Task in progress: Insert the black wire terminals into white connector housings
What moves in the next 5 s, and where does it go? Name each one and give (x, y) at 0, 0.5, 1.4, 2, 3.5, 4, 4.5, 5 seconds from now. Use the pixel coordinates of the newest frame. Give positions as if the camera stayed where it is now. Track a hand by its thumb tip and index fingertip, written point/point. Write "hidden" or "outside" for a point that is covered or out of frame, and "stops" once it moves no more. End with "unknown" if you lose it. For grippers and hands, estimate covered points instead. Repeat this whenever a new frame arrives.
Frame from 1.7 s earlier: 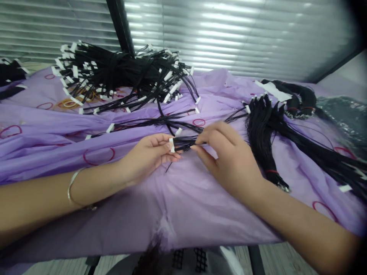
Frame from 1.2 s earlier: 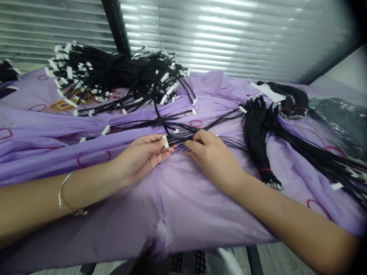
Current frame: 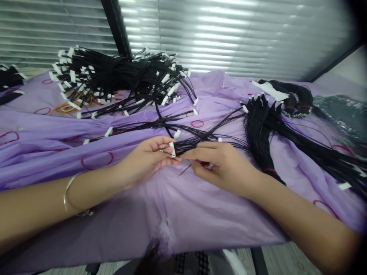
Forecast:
black wire harness with white connectors: (186, 145) (186, 145) (185, 151) (182, 148) (182, 150) (193, 162) (183, 153) (183, 159)
left hand: (177, 153)/(180, 145) (178, 150)/(179, 146) (179, 152)/(182, 149) (178, 150)/(181, 147) (179, 155)/(182, 153) (179, 174)/(193, 168) (179, 157)/(180, 139) (180, 163)/(181, 142)
right hand: (193, 165)/(183, 162) (197, 157)/(193, 159) (193, 158)/(192, 165) (190, 157)/(189, 158) (188, 150)/(186, 152) (196, 142)/(190, 142) (196, 150)/(194, 153) (189, 154)/(189, 156)

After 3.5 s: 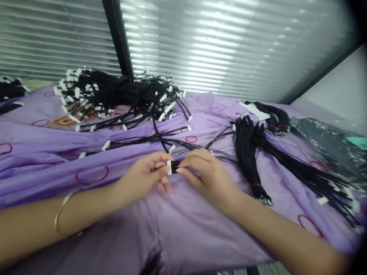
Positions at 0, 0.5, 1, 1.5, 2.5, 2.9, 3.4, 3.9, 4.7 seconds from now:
black wire harness with white connectors: (177, 166) (187, 177) (178, 168) (177, 174) stops
left hand: (174, 170)/(177, 168) (174, 190)/(187, 183) (174, 172)/(175, 154) (174, 178)/(176, 157) (174, 178)/(177, 162) (175, 178)/(177, 162) (175, 180)/(178, 164) stops
right hand: (183, 166)/(181, 167) (190, 157)/(185, 157) (190, 166)/(188, 168) (184, 169)/(183, 172) (185, 170)/(185, 173) (186, 170)/(186, 173) (182, 172)/(182, 176) (186, 171)/(184, 176) (179, 173)/(181, 179)

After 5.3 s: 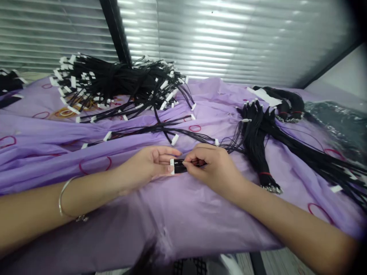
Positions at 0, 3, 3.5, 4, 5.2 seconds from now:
black wire harness with white connectors: (181, 166) hidden hidden (136, 120) (136, 120)
black wire bundle with red rubber band: (255, 137) (273, 135) (274, 134) (302, 130) (267, 134)
right hand: (190, 163)/(188, 168) (281, 157)/(283, 168) (287, 157)/(285, 169) (321, 164)/(319, 163) (292, 178)/(270, 150)

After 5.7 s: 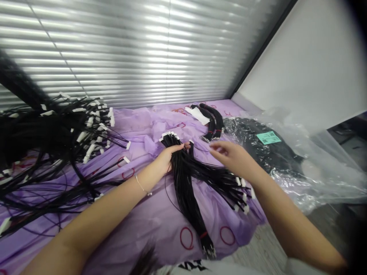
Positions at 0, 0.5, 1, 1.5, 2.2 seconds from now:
left hand: (183, 147)/(187, 144) (182, 144)/(185, 147) (182, 145)/(186, 146) (188, 151)/(185, 151) (188, 152)/(185, 152)
right hand: (211, 154)/(210, 151) (191, 144)/(193, 137) (186, 148)/(189, 146) (205, 232)/(205, 232) (205, 242)/(204, 237)

